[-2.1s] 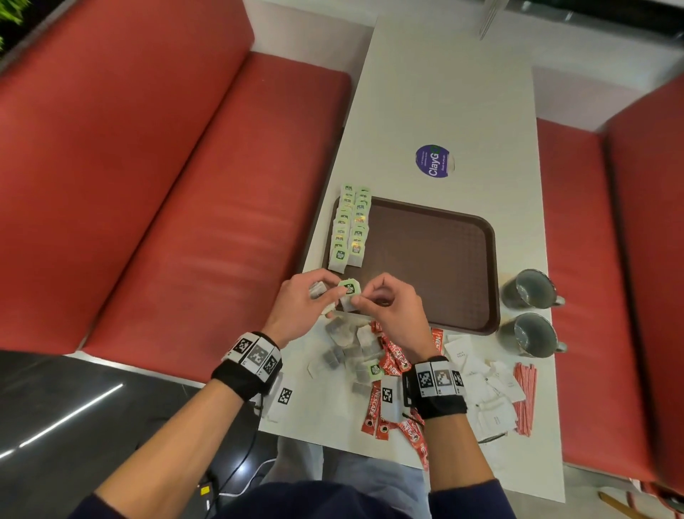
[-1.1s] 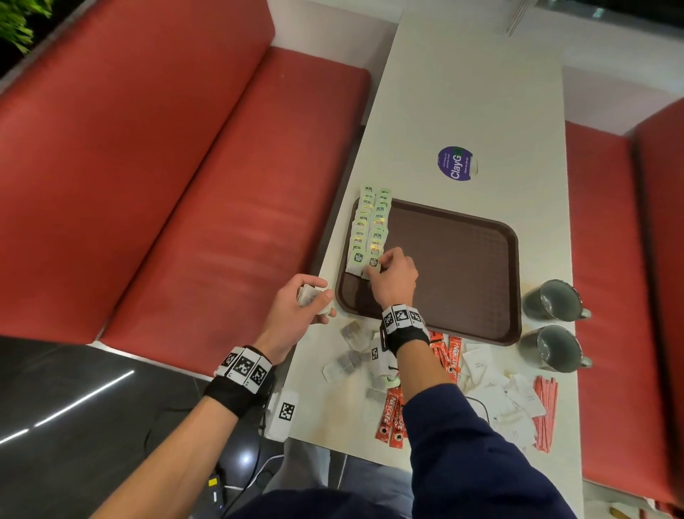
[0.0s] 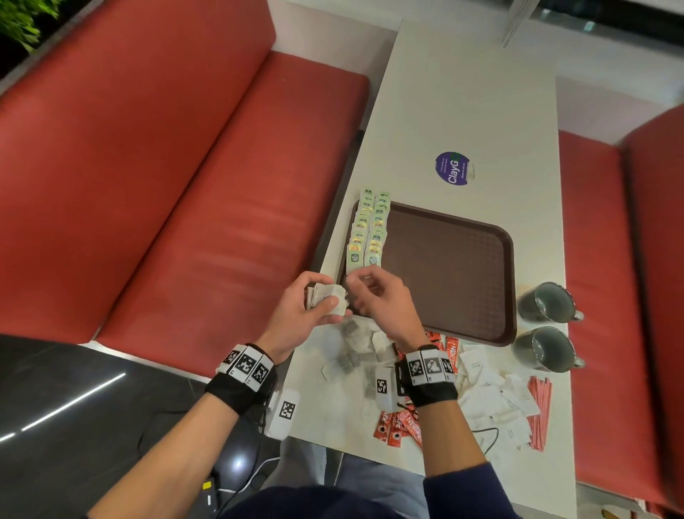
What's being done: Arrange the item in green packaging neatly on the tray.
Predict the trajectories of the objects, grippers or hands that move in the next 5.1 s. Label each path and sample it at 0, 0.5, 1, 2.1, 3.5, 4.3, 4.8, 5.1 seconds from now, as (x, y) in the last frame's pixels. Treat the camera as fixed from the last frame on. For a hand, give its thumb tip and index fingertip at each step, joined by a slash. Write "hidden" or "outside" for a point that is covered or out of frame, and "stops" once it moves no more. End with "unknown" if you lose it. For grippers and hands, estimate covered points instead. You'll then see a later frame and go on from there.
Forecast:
small stack of tea bags: (326, 297) (333, 308) (312, 311) (322, 307) (318, 296) (346, 271) (347, 266) hidden
green-tagged tea bag: hidden (345, 309) (366, 269) (375, 266) hidden hidden hidden hidden
green-tagged tea bag: hidden hidden hidden (338, 305) (373, 270) (375, 272) (373, 270) hidden
left hand: (336, 300)/(332, 285) (341, 312)/(333, 306) (332, 312)/(316, 308) (334, 307)/(324, 303) (318, 300)/(329, 299) (364, 278)/(352, 266) (354, 274)/(356, 252) (357, 286)/(360, 259)
right hand: (351, 277)/(350, 281) (350, 293)/(353, 301) (368, 270)/(378, 261) (338, 280)/(338, 296) (384, 267)/(377, 258) (377, 277)/(383, 269) (378, 266)/(383, 266) (382, 286)/(369, 265)

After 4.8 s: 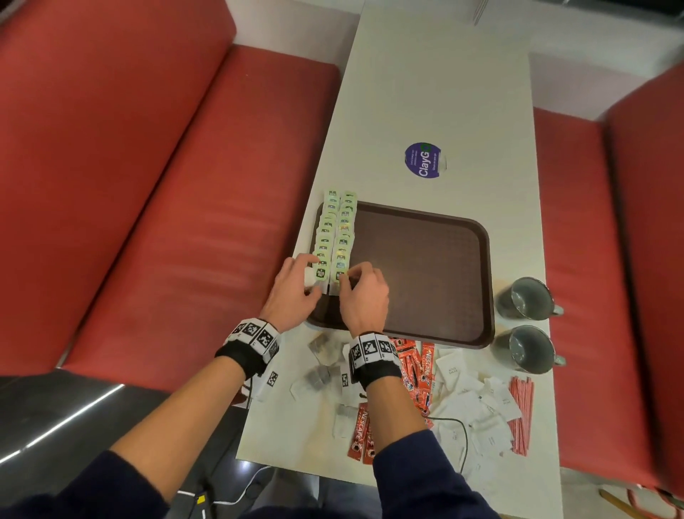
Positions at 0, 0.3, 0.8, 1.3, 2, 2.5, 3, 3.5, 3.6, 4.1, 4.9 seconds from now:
green-tagged tea bag: hidden (320, 297) (320, 302) (334, 285) (318, 288) stops
left hand: (317, 285)/(318, 261) (317, 300)/(318, 271) (312, 307)/(315, 303) (299, 304)/(301, 300) (303, 314)/(298, 302) (309, 387)/(302, 366) (309, 385)/(302, 370) (309, 380)/(310, 370) (302, 379)/(310, 367) (320, 356)/(334, 351) (333, 348)/(333, 346)
right hand: (343, 274)/(348, 274) (343, 299)/(325, 279) (327, 297)/(326, 298) (333, 292)/(345, 287) (325, 286)/(328, 290) (343, 406)/(347, 368) (341, 396)/(336, 365) (334, 383)/(334, 370) (332, 376)/(334, 366) (335, 346)/(340, 342) (348, 357)/(351, 338)

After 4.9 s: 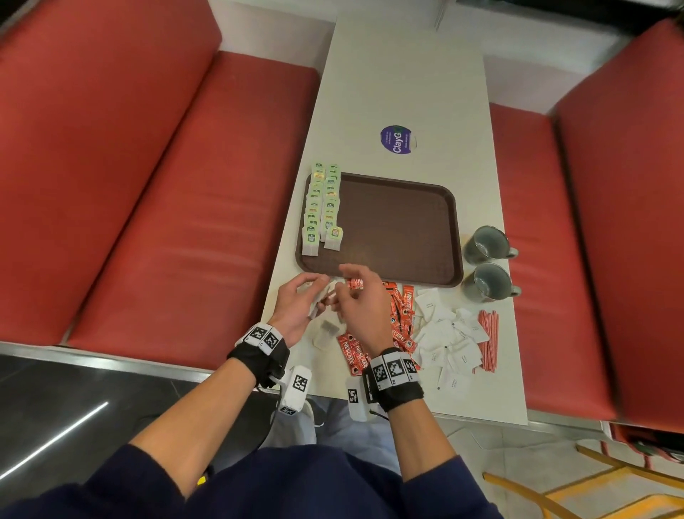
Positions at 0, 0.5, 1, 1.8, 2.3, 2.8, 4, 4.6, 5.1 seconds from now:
bunch of tea bags: (326, 296) (330, 299) (328, 330) (312, 304) (322, 285) (312, 301) (317, 269) (314, 249) (302, 233)
left hand: (326, 280)/(326, 281) (329, 285)/(323, 294) (331, 338)/(322, 324) (318, 316)/(319, 304) (311, 294)/(319, 278) (303, 307)/(302, 288) (330, 261)/(323, 265) (327, 247)/(322, 245) (319, 237)/(310, 229)
right hand: (340, 283)/(342, 267) (345, 288)/(341, 289) (349, 308)/(349, 296) (348, 310)/(354, 299) (337, 290)/(339, 280) (325, 314)/(321, 290) (324, 285)/(328, 267) (331, 259)/(329, 244) (342, 237)/(338, 228)

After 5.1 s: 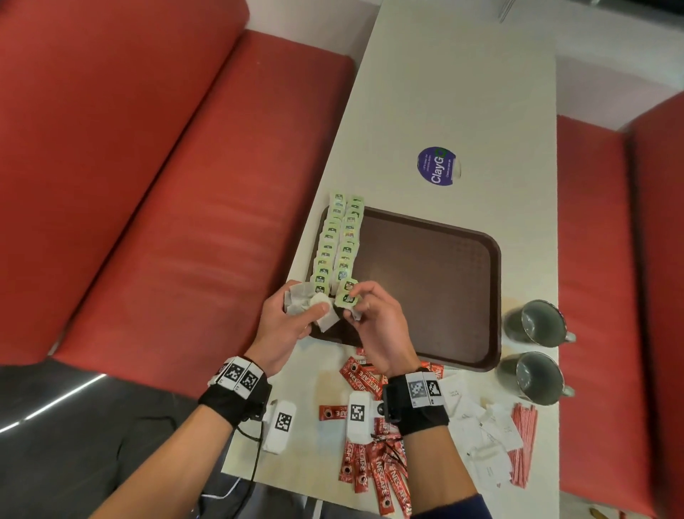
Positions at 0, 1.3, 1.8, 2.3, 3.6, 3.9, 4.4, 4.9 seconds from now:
bunch of tea bags: (306, 302) (290, 301) (291, 300) (287, 299) (286, 304) (287, 301) (286, 298) (284, 296)
green-tagged tea bag: hidden hidden hidden (315, 309) (334, 309) hidden hidden hidden
left hand: (326, 307)/(317, 296) (308, 302)/(296, 295) (307, 301)/(296, 294) (311, 299)/(299, 292) (307, 307)/(296, 299) (310, 305)/(302, 298) (305, 296)/(305, 296) (303, 297)/(300, 296)
right hand: (355, 310)/(351, 299) (344, 299)/(355, 294) (342, 292)/(350, 290) (324, 310)/(330, 311) (338, 311)/(341, 311) (320, 299)/(319, 299) (320, 318)/(316, 313) (324, 312)/(324, 308)

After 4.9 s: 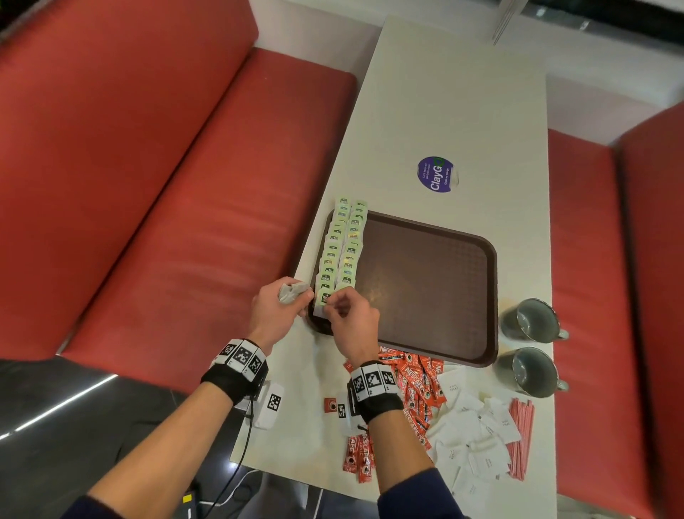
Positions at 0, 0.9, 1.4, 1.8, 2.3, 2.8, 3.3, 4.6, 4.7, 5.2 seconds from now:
bunch of tea bags: (293, 291) (314, 305) (314, 304) (318, 293) (315, 293) (314, 313) (305, 316) (290, 308) (293, 307) (301, 306)
green-tagged tea bag: hidden (346, 303) (343, 301) (345, 291) (345, 288) (346, 287) (346, 287) (346, 287) hidden hidden
green-tagged tea bag: (323, 303) (324, 301) (324, 299) (326, 288) (326, 284) (326, 284) (326, 284) (326, 284) (326, 284) hidden
left hand: (311, 292)/(308, 291) (328, 313)/(324, 299) (323, 308)/(324, 291) (325, 298)/(326, 281) (334, 305)/(327, 290) (340, 319)/(336, 311) (327, 313)/(326, 315) (297, 305)/(303, 292) (298, 307)/(307, 291) (317, 306)/(315, 294)
right hand: (330, 307)/(330, 303) (340, 312)/(345, 299) (341, 313)/(342, 297) (342, 302)/(344, 287) (345, 287)/(349, 279) (332, 306)/(333, 307) (349, 304)/(350, 303) (330, 303)/(331, 300) (327, 297)/(329, 296) (322, 293)/(321, 294)

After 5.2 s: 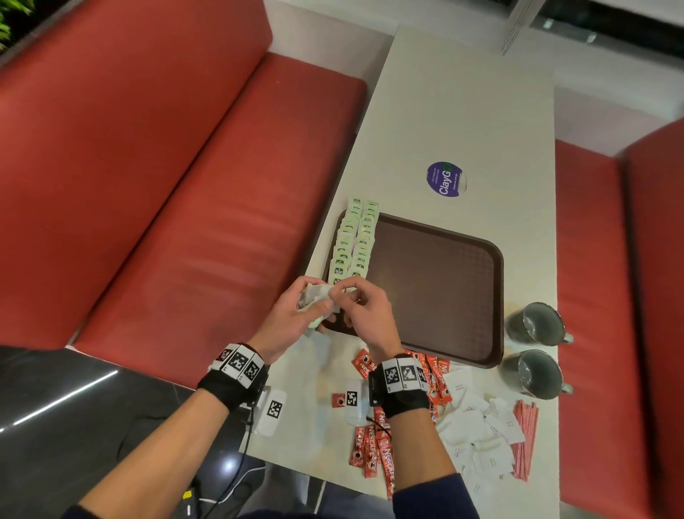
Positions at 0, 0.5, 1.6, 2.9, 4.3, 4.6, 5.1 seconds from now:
bunch of tea bags: (314, 301) (309, 301) (325, 303) (314, 316) (297, 307) (302, 308) (309, 305)
green-tagged tea bag: (329, 301) (334, 292) (352, 297) (352, 294) hidden hidden hidden
green-tagged tea bag: hidden hidden hidden (325, 315) (320, 307) (331, 312) (340, 309)
left hand: (330, 302)/(328, 290) (326, 304)/(328, 289) (332, 308)/(334, 294) (342, 328)/(337, 310) (320, 311)/(313, 296) (322, 300)/(323, 303) (332, 308)/(329, 299)
right hand: (335, 290)/(334, 290) (348, 290)/(354, 286) (348, 299)/(362, 291) (337, 312)/(345, 313) (322, 300)/(318, 299) (338, 301)/(333, 301) (336, 312)/(347, 302)

